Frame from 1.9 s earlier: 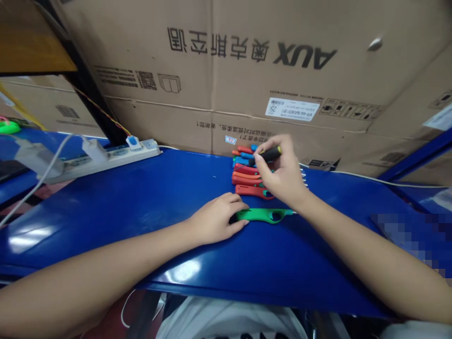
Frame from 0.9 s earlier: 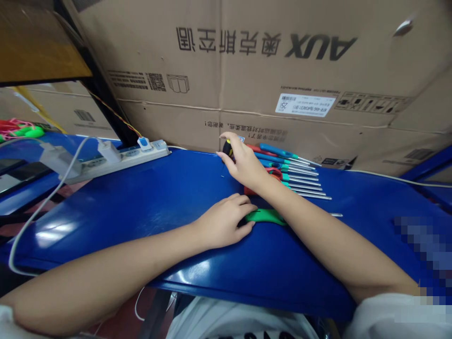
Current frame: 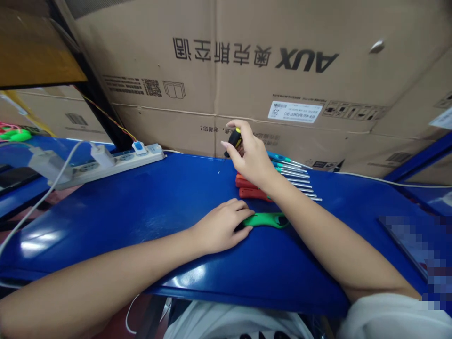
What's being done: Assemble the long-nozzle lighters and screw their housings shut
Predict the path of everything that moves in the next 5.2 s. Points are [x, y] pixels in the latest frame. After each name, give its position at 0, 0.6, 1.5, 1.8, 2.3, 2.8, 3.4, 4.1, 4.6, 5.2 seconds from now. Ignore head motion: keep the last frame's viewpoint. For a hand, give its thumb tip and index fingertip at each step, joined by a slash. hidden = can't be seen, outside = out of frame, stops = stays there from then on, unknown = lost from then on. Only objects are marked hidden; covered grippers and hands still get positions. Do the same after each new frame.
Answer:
black and yellow screwdriver: [234, 141] [309, 170] [295, 187] [293, 188] [297, 189] [306, 202] [305, 199] [290, 189] [291, 186] [284, 191]
green long-nozzle lighter: [268, 220] [284, 225] [286, 224] [286, 224] [286, 224] [286, 224] [286, 224] [286, 224] [280, 225] [278, 225]
tiny metal screw: hidden hidden [257, 212] [258, 213] [262, 216] [277, 238] [280, 240] [275, 229] [275, 217] [273, 220]
left hand: [253, 228]/[258, 217] [262, 234]/[268, 220] [261, 218]/[261, 215] [260, 217]/[260, 219] [261, 222]/[261, 224] [272, 248]/[273, 252] [275, 249]/[275, 253] [270, 237]/[271, 231] [260, 232]/[265, 217] [259, 234]/[260, 220]
right hand: [225, 145]/[225, 129] [304, 164]/[312, 155] [295, 181]/[300, 173] [294, 182]/[298, 174] [299, 185]/[302, 170] [303, 215]/[308, 180] [295, 211]/[310, 171] [282, 200]/[287, 164] [281, 196]/[295, 163] [274, 202]/[285, 171]

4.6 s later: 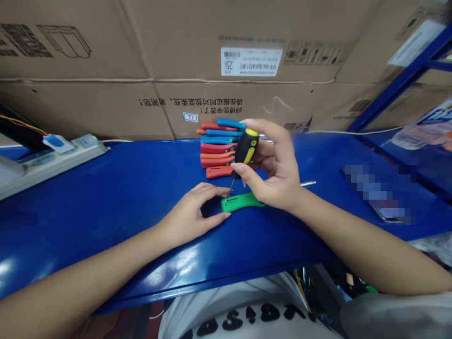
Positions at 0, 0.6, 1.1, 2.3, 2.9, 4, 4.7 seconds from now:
black and yellow screwdriver: [243, 156] [236, 165] [236, 165] [232, 169] [235, 172] [246, 175] [245, 170]
left hand: [229, 213]/[233, 196] [229, 215]/[229, 201] [228, 215]/[227, 205] [230, 215]/[229, 204] [230, 214]/[229, 206] stops
right hand: [234, 172]/[243, 125] [229, 181]/[232, 139] [228, 184]/[230, 141] [226, 186]/[219, 145] [231, 184]/[216, 147] [234, 183]/[226, 160] [239, 170]/[229, 149]

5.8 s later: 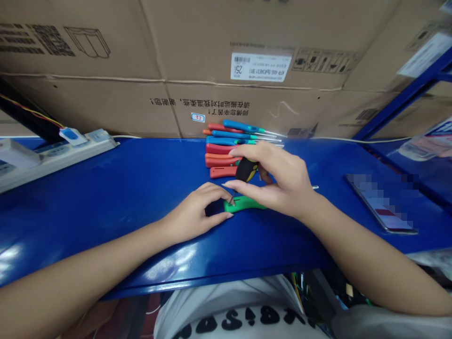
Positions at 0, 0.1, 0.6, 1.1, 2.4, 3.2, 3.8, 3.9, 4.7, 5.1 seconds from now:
right hand: [233, 181]/[225, 152] [235, 178]/[225, 148] [249, 164]/[227, 143] [239, 173]/[234, 158] [250, 165]/[228, 150] [242, 168]/[227, 154] [246, 161]/[230, 146] [245, 164]/[226, 146] [233, 182]/[223, 161] [233, 182]/[223, 163]

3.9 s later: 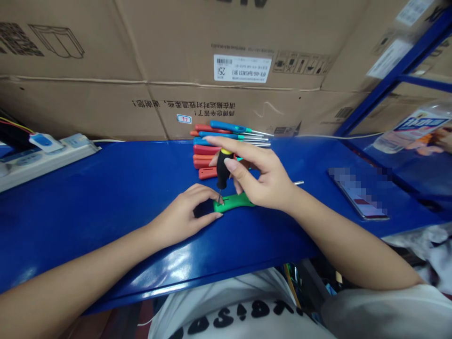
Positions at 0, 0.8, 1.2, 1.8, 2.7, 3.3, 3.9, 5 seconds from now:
black and yellow screwdriver: [223, 170] [225, 173] [225, 175] [225, 174] [228, 174] [223, 176] [214, 189] [288, 158]
green long-nozzle lighter: [240, 201] [239, 201] [239, 202] [240, 200] [240, 199] [240, 199] [234, 202] [234, 186]
left hand: [222, 213]/[223, 204] [221, 213]/[222, 205] [221, 213]/[222, 205] [222, 212]/[222, 205] [223, 213]/[223, 205] [222, 213]/[223, 205] [222, 212]/[222, 205] [207, 191]/[215, 186]
right hand: [228, 164]/[208, 147] [217, 182]/[206, 162] [216, 182]/[205, 164] [228, 170]/[204, 156] [229, 174]/[213, 159] [221, 175]/[206, 163] [212, 184]/[194, 185] [287, 167]/[282, 161]

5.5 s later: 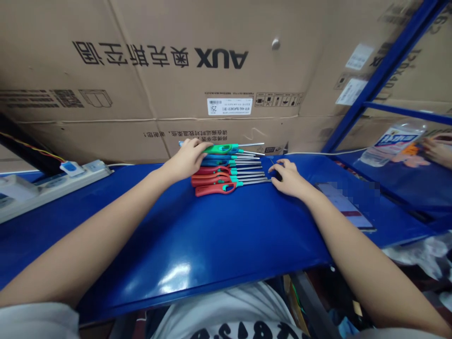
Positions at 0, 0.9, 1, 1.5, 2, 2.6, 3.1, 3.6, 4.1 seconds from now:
green long-nozzle lighter: [225, 149] [223, 150] [223, 150] [223, 150] [223, 150] [220, 159] [214, 174] stops
left hand: [205, 153]/[212, 146] [185, 196]/[188, 186] [183, 195]/[188, 189] [187, 201]/[195, 188] [198, 203]/[204, 189] [200, 204]/[206, 191] [205, 213]/[202, 192] [204, 213]/[203, 190] [204, 212]/[200, 195]
right hand: [273, 179]/[269, 173] [252, 191]/[247, 185] [250, 191]/[245, 186] [252, 182]/[249, 173] [258, 168]/[255, 160] [220, 164]/[215, 158] [225, 175]/[214, 169] [271, 170]/[276, 165] [272, 176]/[277, 173]

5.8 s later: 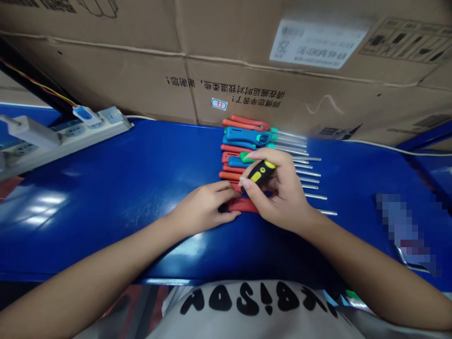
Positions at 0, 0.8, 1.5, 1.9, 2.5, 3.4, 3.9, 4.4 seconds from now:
black and yellow screwdriver: [258, 176] [254, 185] [248, 185] [253, 188] [248, 185] [251, 191] [251, 188] [252, 185]
right hand: [244, 184]/[246, 159] [237, 188]/[241, 180] [243, 189]/[234, 177] [240, 192]/[237, 180] [244, 192]/[231, 166] [249, 187]/[238, 177] [248, 193]/[239, 180] [247, 188]/[234, 165]

